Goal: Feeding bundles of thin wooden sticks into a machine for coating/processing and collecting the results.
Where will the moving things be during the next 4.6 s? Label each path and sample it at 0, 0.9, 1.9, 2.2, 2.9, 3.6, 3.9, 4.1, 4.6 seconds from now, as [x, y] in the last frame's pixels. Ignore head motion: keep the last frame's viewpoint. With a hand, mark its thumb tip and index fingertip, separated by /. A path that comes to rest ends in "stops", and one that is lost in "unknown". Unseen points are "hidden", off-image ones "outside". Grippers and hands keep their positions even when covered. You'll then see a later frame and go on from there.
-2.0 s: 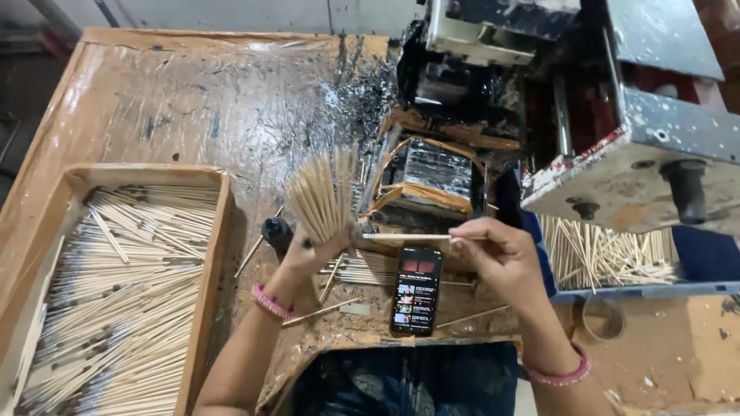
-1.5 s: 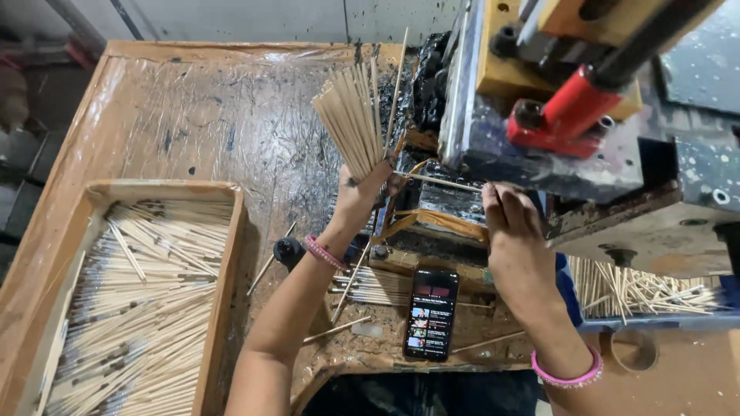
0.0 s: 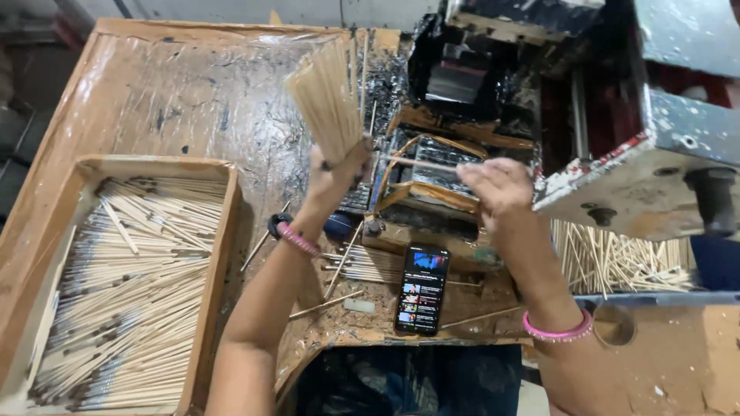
bundle of wooden sticks: [331, 106] [336, 120] [349, 99] [352, 102] [313, 167] [335, 101] [359, 94] [365, 95] [335, 145]
thin wooden stick: [423, 164] [441, 163] hidden hidden hidden hidden hidden hidden hidden
thin wooden stick: hidden hidden hidden hidden hidden [422, 163] [436, 152] [441, 153] [457, 199]
left hand: [369, 151]/[371, 148] [369, 163]/[370, 154] [374, 140]/[378, 135] [380, 141]/[384, 137] [346, 204]/[347, 199] [372, 148]/[373, 142] [389, 134]/[392, 130] [391, 133]/[393, 129] [363, 178]/[363, 167]
right hand: [477, 198]/[460, 175] [488, 192]/[485, 181] [475, 185]/[465, 163] [482, 193]/[479, 170] [560, 259]/[566, 246] [484, 193]/[468, 171] [487, 191]/[483, 162] [489, 191]/[485, 164] [518, 233]/[519, 213]

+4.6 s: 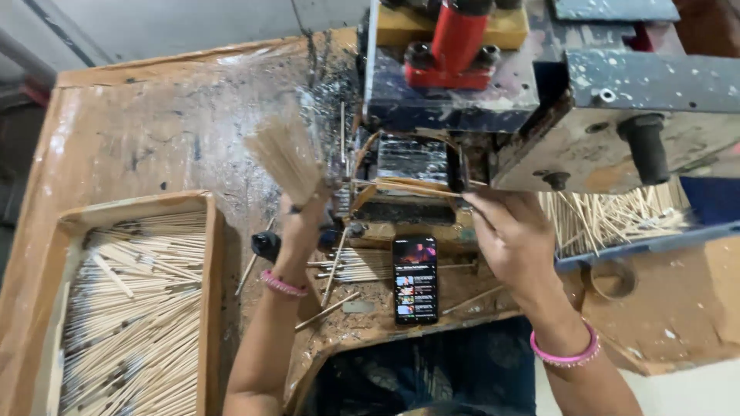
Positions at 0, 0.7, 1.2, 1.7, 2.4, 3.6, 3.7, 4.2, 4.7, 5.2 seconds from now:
bundle of wooden sticks: [288, 159] [305, 164] [305, 111] [301, 130] [347, 192] [291, 139] [287, 164] [397, 210] [304, 98] [307, 101]
thin wooden stick: hidden [392, 208] [390, 149] [395, 141] hidden hidden hidden hidden hidden hidden
thin wooden stick: hidden hidden hidden hidden [424, 226] [397, 157] [437, 181] hidden hidden hidden
thin wooden stick: hidden hidden hidden hidden hidden hidden hidden [461, 231] [387, 135] [389, 133]
left hand: [323, 187]/[322, 175] [337, 203]/[340, 194] [338, 143]/[341, 137] [332, 164]/[333, 151] [367, 236]/[371, 231] [332, 166]/[333, 148] [322, 186]/[323, 170] [389, 243]/[396, 237] [338, 128]/[342, 122] [336, 126]/[340, 125]
right hand: [480, 211]/[476, 191] [442, 215]/[436, 200] [444, 176]/[436, 147] [455, 165]/[452, 145] [473, 225]/[467, 216] [456, 174]/[450, 158] [500, 203]/[499, 186] [483, 229]/[474, 219] [445, 159]/[428, 133] [450, 153]/[438, 129]

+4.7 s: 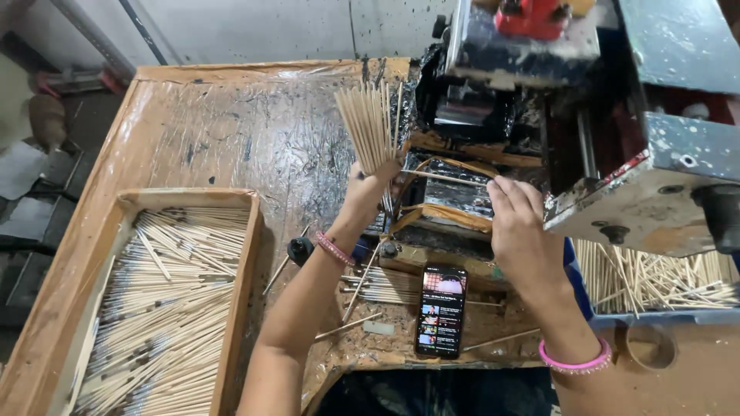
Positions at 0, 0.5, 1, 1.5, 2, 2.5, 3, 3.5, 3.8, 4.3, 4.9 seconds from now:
bundle of wooden sticks: [369, 131] [371, 134] [349, 201] [370, 181] [371, 130] [363, 175] [393, 278] [345, 129] [364, 125] [364, 129] [436, 270]
thin wooden stick: hidden hidden hidden [443, 235] [444, 178] [451, 176] hidden hidden hidden hidden hidden
thin wooden stick: hidden hidden hidden hidden hidden hidden [432, 278] [428, 180] [446, 172] [454, 168] hidden
left hand: [396, 163]/[400, 158] [395, 161]/[397, 160] [380, 235]/[383, 225] [388, 223]/[393, 216] [397, 163]/[402, 157] [386, 208]/[388, 211] [387, 295]/[394, 292] [382, 168]/[387, 162] [396, 155]/[403, 149] [396, 164]/[398, 164] [421, 296]/[413, 296]
right hand: [501, 212]/[488, 184] [505, 206]/[496, 181] [611, 294]/[621, 281] [502, 252]/[493, 238] [496, 211]/[491, 183] [513, 207]/[504, 190] [525, 297]/[535, 277] [487, 209]/[469, 185] [499, 204]/[491, 177] [510, 188]/[503, 171] [530, 294]/[534, 273]

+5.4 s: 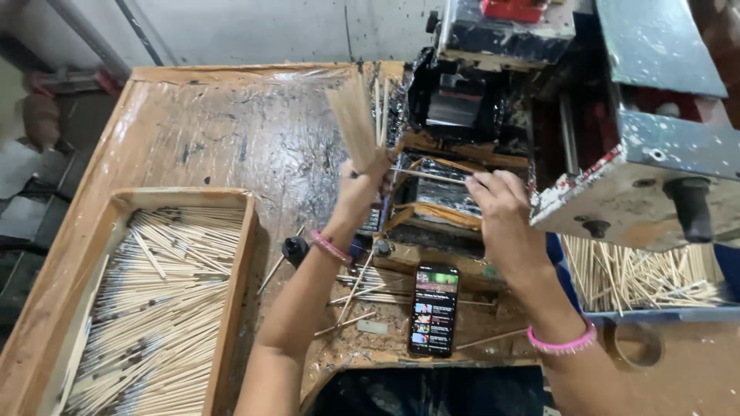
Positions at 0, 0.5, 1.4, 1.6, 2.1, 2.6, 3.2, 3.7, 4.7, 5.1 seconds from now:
bundle of wooden sticks: [357, 126] [367, 124] [432, 263] [360, 178] [365, 130] [360, 147] [433, 244] [363, 121] [332, 189] [417, 229]
thin wooden stick: hidden hidden [482, 285] [441, 229] [442, 175] [453, 177] hidden hidden hidden hidden
thin wooden stick: hidden hidden hidden hidden hidden hidden [494, 278] [438, 171] hidden hidden
left hand: [384, 159]/[390, 158] [394, 155]/[398, 157] [421, 290]/[424, 290] [387, 213]/[391, 213] [393, 155]/[402, 154] [390, 177]/[394, 167] [422, 276]/[428, 273] [390, 155]/[398, 150] [360, 220]/[363, 219] [418, 269]/[427, 263]
right hand: [485, 201]/[468, 179] [493, 202]/[486, 181] [523, 285]/[515, 272] [501, 252]/[491, 231] [487, 208]/[487, 178] [505, 206]/[500, 195] [524, 285]/[518, 273] [492, 198]/[482, 172] [581, 275]/[587, 262] [516, 274]/[511, 266]

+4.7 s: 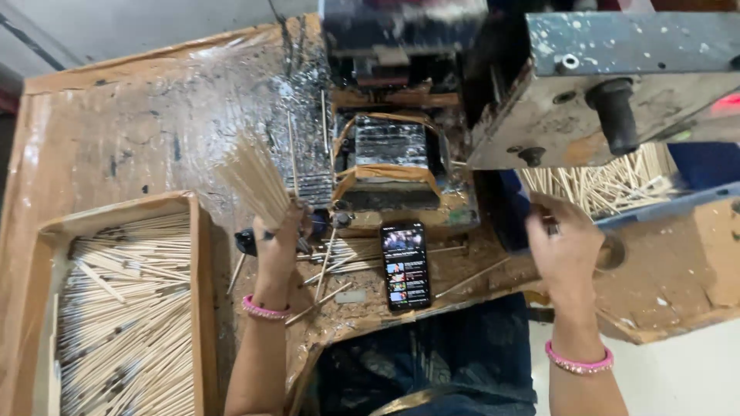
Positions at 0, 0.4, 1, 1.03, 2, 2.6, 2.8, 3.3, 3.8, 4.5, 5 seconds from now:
bundle of wooden sticks: [258, 183] [354, 205] [278, 105] [278, 107] [279, 207] [259, 108] [273, 99] [275, 106] [291, 218] [281, 101] [279, 101]
thin wooden stick: hidden [433, 228] [366, 138] [367, 141] hidden hidden hidden hidden hidden hidden hidden
thin wooden stick: hidden hidden hidden hidden hidden hidden hidden hidden [347, 207] [365, 138] [366, 130]
left hand: [297, 208]/[301, 206] [364, 246]/[373, 237] [317, 132]/[323, 125] [317, 133]/[324, 124] [321, 226]/[327, 223] [305, 133]/[311, 132] [315, 125]/[323, 118] [312, 128]/[318, 117] [329, 235]/[334, 232] [315, 129]/[322, 125] [316, 123]/[323, 122]
right hand: [527, 212]/[530, 197] [461, 228]/[455, 220] [419, 159]/[409, 132] [416, 162]/[409, 133] [529, 227]/[543, 206] [420, 162]/[390, 140] [428, 156]/[412, 130] [431, 140]/[418, 122] [526, 223]/[538, 206] [419, 156]/[404, 134] [432, 151]/[420, 125]

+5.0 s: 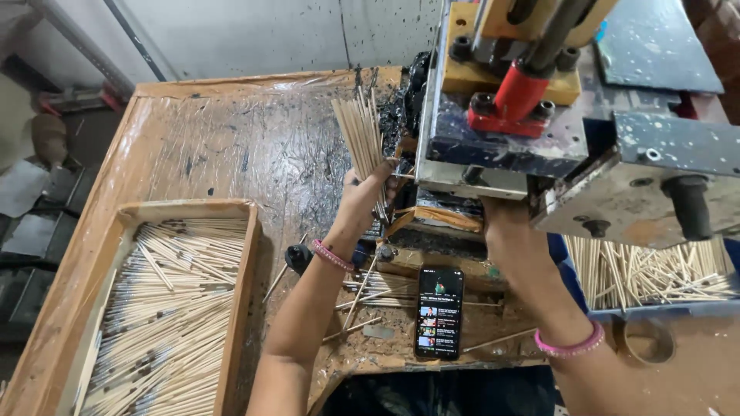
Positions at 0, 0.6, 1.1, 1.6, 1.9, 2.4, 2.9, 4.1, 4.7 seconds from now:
bundle of wooden sticks: [362, 139] [346, 230] [353, 179] [369, 138] [368, 136] [299, 300] [414, 327] [340, 205] [338, 289]
thin wooden stick: hidden [401, 224] [437, 226] [441, 185] [437, 179] [442, 263] hidden hidden hidden
thin wooden stick: hidden hidden hidden hidden hidden hidden [460, 320] [441, 249] [463, 333]
left hand: [390, 164]/[396, 165] [377, 257]/[384, 255] [385, 213]/[389, 213] [392, 169]/[403, 164] [386, 165]/[395, 169] [317, 303]/[318, 297] [398, 334]/[407, 316] [380, 229]/[388, 217] [394, 319]/[399, 301]
right hand: [494, 213]/[487, 186] [600, 303]/[607, 289] [481, 243]/[473, 228] [491, 220]/[486, 189] [499, 209]/[490, 190] [513, 292]/[503, 269] [501, 328]/[499, 303] [507, 267]/[494, 247] [539, 342]/[527, 332]

